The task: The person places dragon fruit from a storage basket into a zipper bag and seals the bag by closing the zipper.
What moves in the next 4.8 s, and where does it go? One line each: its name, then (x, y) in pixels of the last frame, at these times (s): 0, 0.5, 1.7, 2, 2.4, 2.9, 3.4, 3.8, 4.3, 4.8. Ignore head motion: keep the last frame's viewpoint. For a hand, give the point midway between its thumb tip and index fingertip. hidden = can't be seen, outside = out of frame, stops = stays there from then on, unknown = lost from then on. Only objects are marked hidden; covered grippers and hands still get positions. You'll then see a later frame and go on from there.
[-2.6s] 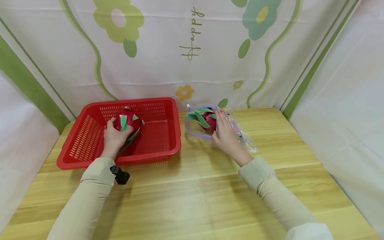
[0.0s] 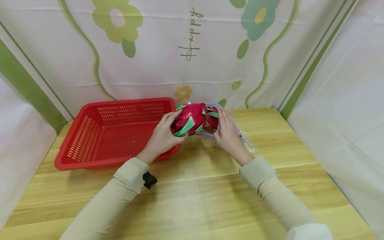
red dragon fruit with green leaves: (191, 119) (196, 119) (202, 123) (202, 123) (202, 121) (204, 125) stops
red dragon fruit with green leaves: (212, 119) (212, 119) (212, 119) (212, 119) (209, 108) (214, 110) stops
left hand: (184, 124) (190, 124) (196, 125) (196, 124) (196, 123) (199, 126) (199, 126) (198, 126) (200, 126) (203, 125)
right hand: (218, 120) (219, 120) (216, 122) (213, 121) (220, 128) (213, 126) stops

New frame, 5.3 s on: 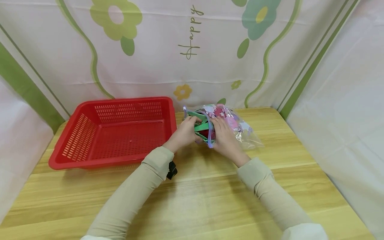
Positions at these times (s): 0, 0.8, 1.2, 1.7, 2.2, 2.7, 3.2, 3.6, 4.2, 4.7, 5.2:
red dragon fruit with green leaves: (208, 129) (209, 131) (209, 131) (209, 131) (209, 131) (211, 127) (213, 127) (212, 127) hidden hidden (228, 135)
red dragon fruit with green leaves: (217, 113) (218, 113) (218, 113) (218, 113) (218, 113) (220, 112) (220, 112) (220, 113) (220, 112) (216, 114) (211, 120)
left hand: (202, 131) (197, 123) (200, 122) (202, 123) (202, 123) (205, 120) (206, 121) (207, 121) (214, 123) (198, 112) (187, 114)
right hand: (210, 131) (213, 130) (213, 130) (212, 130) (212, 128) (215, 124) (216, 125) (215, 125) (216, 126) (223, 124) (232, 118)

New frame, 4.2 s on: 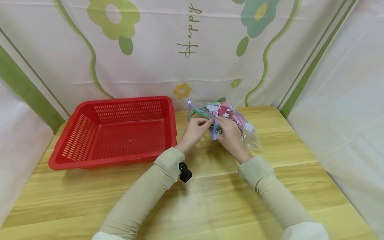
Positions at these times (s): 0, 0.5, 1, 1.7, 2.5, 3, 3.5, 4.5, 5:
red dragon fruit with green leaves: hidden hidden (228, 135) (232, 139) (233, 134) (233, 132) (234, 130) (228, 129) (230, 130)
red dragon fruit with green leaves: (220, 111) (216, 113) (211, 119) (207, 130) (208, 132) (207, 132) (207, 130) (202, 128) (203, 130)
clear plastic bag with purple zipper: (227, 119) (222, 119) (221, 127) (220, 131) (220, 126) (220, 124) (220, 122) (216, 119) (215, 120)
left hand: (213, 122) (197, 111) (186, 114) (187, 109) (190, 115) (188, 113) (185, 107) (182, 94) (179, 98)
right hand: (215, 125) (223, 123) (231, 117) (235, 114) (244, 104) (249, 104) (256, 97) (259, 87) (256, 86)

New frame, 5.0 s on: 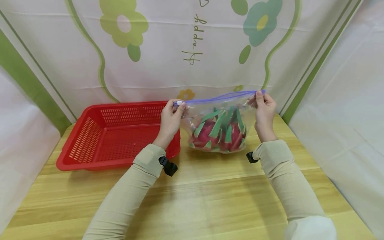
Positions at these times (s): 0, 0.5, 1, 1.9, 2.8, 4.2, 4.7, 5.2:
left hand: (184, 103) (182, 105) (186, 107) (185, 109) (184, 110) (190, 109) (189, 106) (186, 101)
right hand: (258, 93) (251, 94) (253, 94) (247, 77) (194, 112) (200, 117) (203, 114) (200, 109)

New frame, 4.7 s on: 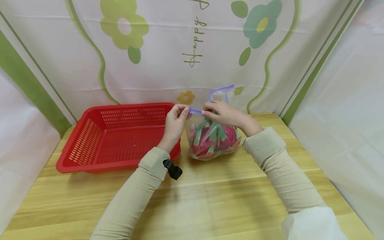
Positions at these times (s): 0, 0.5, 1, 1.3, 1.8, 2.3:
red dragon fruit with green leaves: (226, 137) (229, 139) (231, 139) stops
left hand: (189, 108) (186, 103) (201, 109) (195, 105) (190, 101) (208, 109)
right hand: (203, 116) (200, 111) (204, 115) (206, 113) (212, 111) (213, 112)

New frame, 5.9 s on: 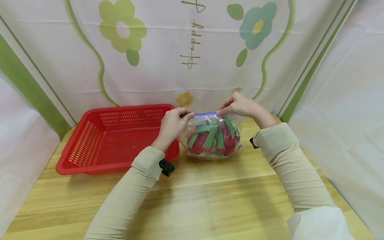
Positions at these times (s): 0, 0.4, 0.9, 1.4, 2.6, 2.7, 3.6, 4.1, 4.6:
left hand: (194, 115) (193, 114) (192, 115) (191, 115) (191, 116) (191, 116) (198, 118) (204, 122) (197, 125)
right hand: (218, 113) (223, 110) (228, 109) (226, 111) (235, 109) (237, 109) (245, 119) (241, 125) (238, 127)

